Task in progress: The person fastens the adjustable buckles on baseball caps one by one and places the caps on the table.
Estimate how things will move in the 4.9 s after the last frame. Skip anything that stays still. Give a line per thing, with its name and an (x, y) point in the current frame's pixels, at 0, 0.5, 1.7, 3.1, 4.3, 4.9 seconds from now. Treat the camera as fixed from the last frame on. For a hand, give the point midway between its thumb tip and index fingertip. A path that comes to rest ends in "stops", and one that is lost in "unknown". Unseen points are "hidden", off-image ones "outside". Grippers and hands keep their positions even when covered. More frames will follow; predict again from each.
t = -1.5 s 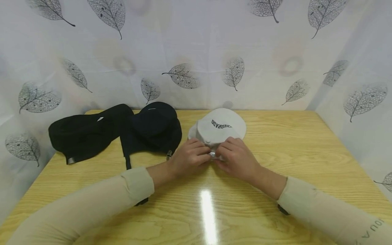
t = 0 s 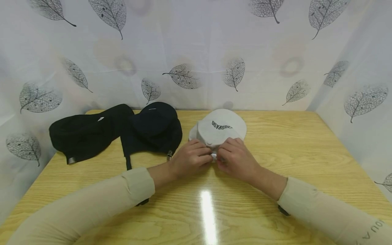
white baseball cap with lettering: (220, 131) (220, 132) (219, 132) (217, 132) (215, 131) (210, 131)
right hand: (219, 161) (220, 160) (224, 159) (213, 158) (217, 151) (218, 150)

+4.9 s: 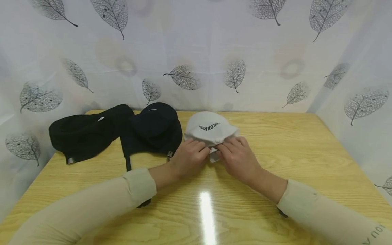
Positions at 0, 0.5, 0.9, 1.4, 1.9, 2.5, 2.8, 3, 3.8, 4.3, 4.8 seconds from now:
white baseball cap with lettering: (211, 132) (208, 133) (208, 133) (209, 136) (212, 137) (221, 138) (229, 137) (237, 137) (266, 136) (285, 136) (299, 137)
left hand: (206, 153) (205, 154) (207, 156) (206, 172) (201, 163) (183, 154) (175, 153) (168, 153) (154, 153) (150, 152) (154, 154)
right hand: (218, 151) (217, 152) (214, 154) (212, 154) (216, 154) (229, 152) (240, 152) (248, 151) (277, 149) (297, 150) (306, 148)

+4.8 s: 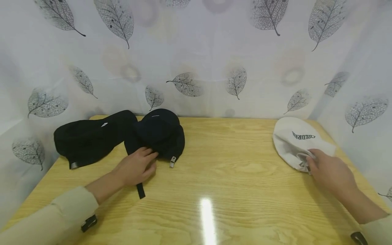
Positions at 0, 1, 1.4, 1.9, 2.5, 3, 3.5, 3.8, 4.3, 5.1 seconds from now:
white baseball cap with lettering: (301, 143) (308, 142) (310, 142) (312, 145) stops
dark navy baseball cap: (156, 135) (163, 134) (168, 134) (175, 135) (186, 135) (195, 136) (202, 137) stops
left hand: (156, 159) (165, 162) (170, 162) (178, 162) (191, 163) (199, 165) (207, 166) (208, 166) (207, 166) (193, 183)
right hand: (308, 155) (305, 154) (292, 152) (269, 154) (243, 157) (228, 161) (223, 168) (224, 169) (225, 167) (221, 164)

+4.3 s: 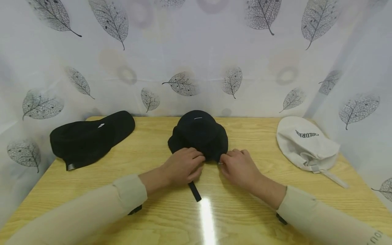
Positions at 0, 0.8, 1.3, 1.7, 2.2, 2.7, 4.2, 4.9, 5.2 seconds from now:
left hand: (203, 165) (190, 182) (192, 184) (196, 178) (195, 175) (194, 175) (195, 176) (196, 176) (196, 171)
right hand: (222, 166) (218, 163) (218, 164) (221, 162) (219, 161) (219, 157) (216, 172) (217, 169) (214, 167)

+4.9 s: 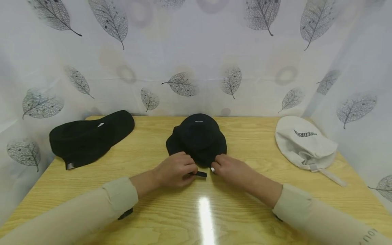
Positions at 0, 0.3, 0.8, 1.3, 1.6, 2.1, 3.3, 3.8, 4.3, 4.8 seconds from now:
left hand: (195, 175) (195, 171) (193, 163) (194, 162) (194, 162) (195, 164) (198, 164) stops
right hand: (215, 169) (213, 167) (211, 161) (209, 162) (209, 163) (209, 163) (206, 164) (204, 166) (206, 166) (207, 164)

